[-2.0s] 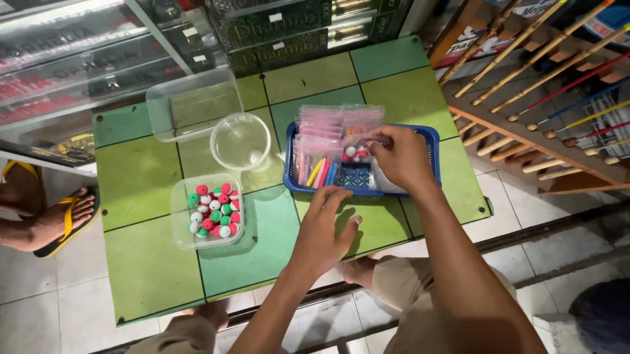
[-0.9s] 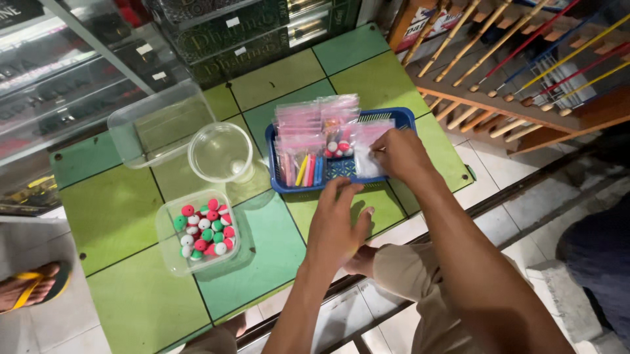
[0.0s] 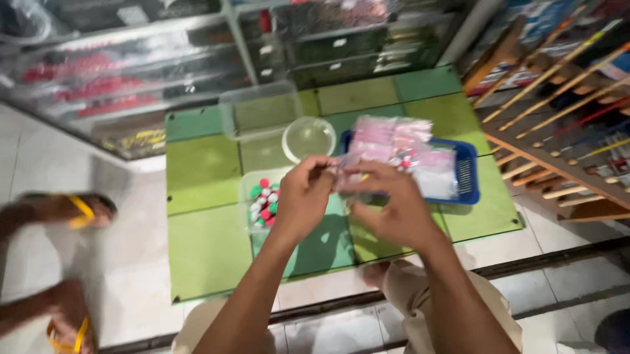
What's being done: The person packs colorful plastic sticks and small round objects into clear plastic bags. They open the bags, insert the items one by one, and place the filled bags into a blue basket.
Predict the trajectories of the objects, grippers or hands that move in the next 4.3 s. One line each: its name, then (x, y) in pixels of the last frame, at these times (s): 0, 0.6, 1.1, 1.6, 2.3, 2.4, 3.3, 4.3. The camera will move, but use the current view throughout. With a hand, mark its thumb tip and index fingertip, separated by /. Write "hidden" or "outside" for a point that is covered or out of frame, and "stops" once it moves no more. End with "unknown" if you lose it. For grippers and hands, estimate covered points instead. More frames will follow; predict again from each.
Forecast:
small clear zip bag: (346, 177) (267, 182) (221, 172) (219, 173) (178, 166) (189, 159) (201, 187) (190, 218)
left hand: (330, 174)/(338, 163) (285, 177)/(284, 156) (281, 182)/(272, 160) (262, 172)/(256, 163) (279, 179)/(276, 176) (278, 181)/(266, 171) (227, 198)/(225, 177) (263, 228)/(246, 184)
right hand: (350, 205)/(338, 187) (318, 175)/(315, 154) (280, 166)/(277, 154) (280, 167)/(283, 157) (283, 166)/(267, 160) (276, 167)/(262, 151) (272, 184)/(275, 160) (249, 209)/(232, 201)

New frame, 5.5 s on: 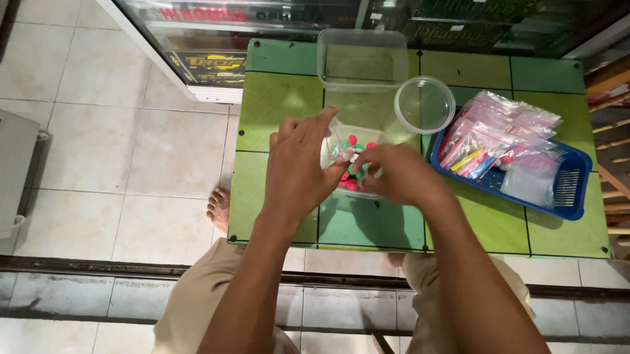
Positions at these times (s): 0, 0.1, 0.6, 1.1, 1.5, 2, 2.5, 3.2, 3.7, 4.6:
small clear zip bag: (337, 145) (337, 143) (347, 147) (347, 154) (344, 155) (318, 133) (308, 128) (324, 141) (343, 147) (331, 140)
green and white bead: hidden (366, 156) (375, 137) (362, 147) (357, 148) hidden hidden hidden hidden hidden
green and white bead: hidden hidden hidden hidden hidden hidden hidden (363, 126) (363, 142) hidden
left hand: (342, 163)/(336, 110) (341, 164)/(335, 108) (354, 165)/(345, 113) (357, 173)/(353, 116) (358, 176)/(353, 120) (340, 156)/(318, 101) (338, 145)/(310, 101) (334, 157)/(322, 110) (354, 160)/(347, 114) (352, 154)/(337, 108)
right hand: (365, 181)/(352, 173) (370, 167)/(358, 151) (379, 153)/(377, 124) (367, 162)/(358, 132) (364, 164)/(353, 132) (373, 146)/(368, 130) (348, 160)/(341, 139) (365, 141)/(368, 115) (368, 156)/(368, 132) (376, 143)/(376, 123)

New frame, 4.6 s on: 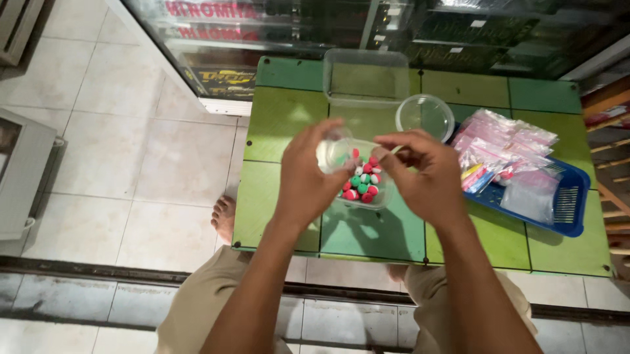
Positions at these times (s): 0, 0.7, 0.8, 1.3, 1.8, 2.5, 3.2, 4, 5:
small clear zip bag: (336, 151) (307, 138) (308, 137) (313, 139) (333, 154) (349, 162) (317, 143) (319, 143) (342, 151)
green and white bead: hidden hidden hidden hidden (375, 145) (361, 157) hidden hidden hidden
left hand: (356, 165)/(342, 122) (342, 145)/(311, 110) (344, 145)/(313, 110) (346, 152)/(319, 111) (351, 167)/(341, 122) (362, 177)/(359, 133) (350, 157)/(325, 118) (351, 157)/(326, 118) (362, 167)/(346, 127)
right hand: (378, 154)/(378, 136) (342, 191)/(335, 179) (341, 191)/(333, 183) (346, 182)/(343, 178) (379, 155)/(380, 135) (366, 168)/(364, 143) (376, 175)/(366, 167) (356, 189)/(353, 184) (388, 160)/(394, 144)

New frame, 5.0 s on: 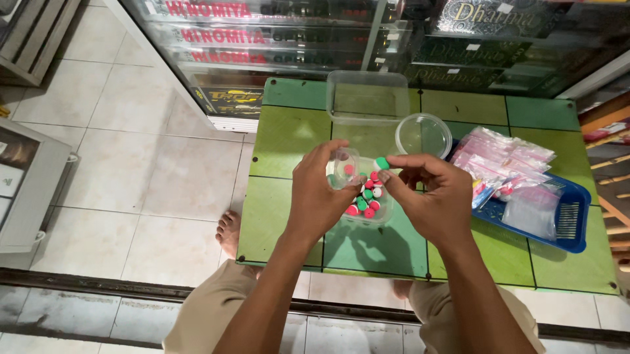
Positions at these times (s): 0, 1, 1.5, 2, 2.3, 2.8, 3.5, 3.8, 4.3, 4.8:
small clear zip bag: (344, 167) (356, 185) (353, 178) (324, 161) (319, 158) (323, 161) (325, 161) (334, 166) (349, 174) (355, 186)
green and white bead: (381, 163) (362, 178) hidden hidden hidden hidden hidden hidden hidden hidden
green and white bead: hidden hidden hidden hidden hidden hidden (360, 188) (370, 182) (378, 172) (368, 178)
left hand: (363, 183)/(347, 145) (363, 199)/(365, 157) (368, 193)/(359, 153) (354, 172)/(330, 139) (347, 174)/(326, 134) (347, 178)/(337, 133) (354, 182)/(338, 135) (353, 183)/(341, 137) (353, 192)/(353, 149) (358, 198)/(364, 150)
right hand: (387, 176)/(393, 160) (367, 186)/(370, 171) (373, 185)/(376, 164) (382, 187)/(375, 175) (381, 199)/(369, 195) (366, 208)/(368, 200) (367, 198)/(355, 181) (375, 195)/(366, 169) (380, 187)/(380, 161) (373, 193)/(363, 167)

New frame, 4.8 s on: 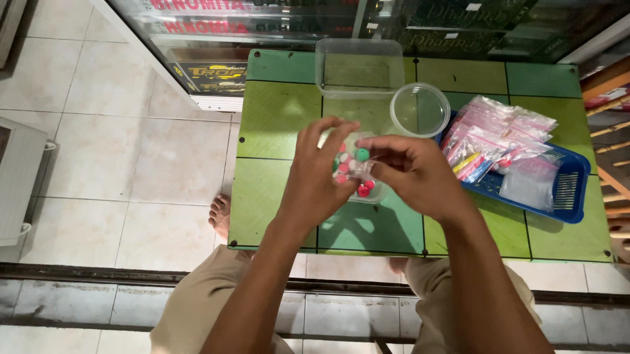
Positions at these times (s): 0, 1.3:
small clear zip bag: (348, 163) (374, 136)
left hand: (352, 176)/(357, 123) (359, 154)/(343, 121)
right hand: (368, 170)/(356, 142) (377, 151)/(398, 97)

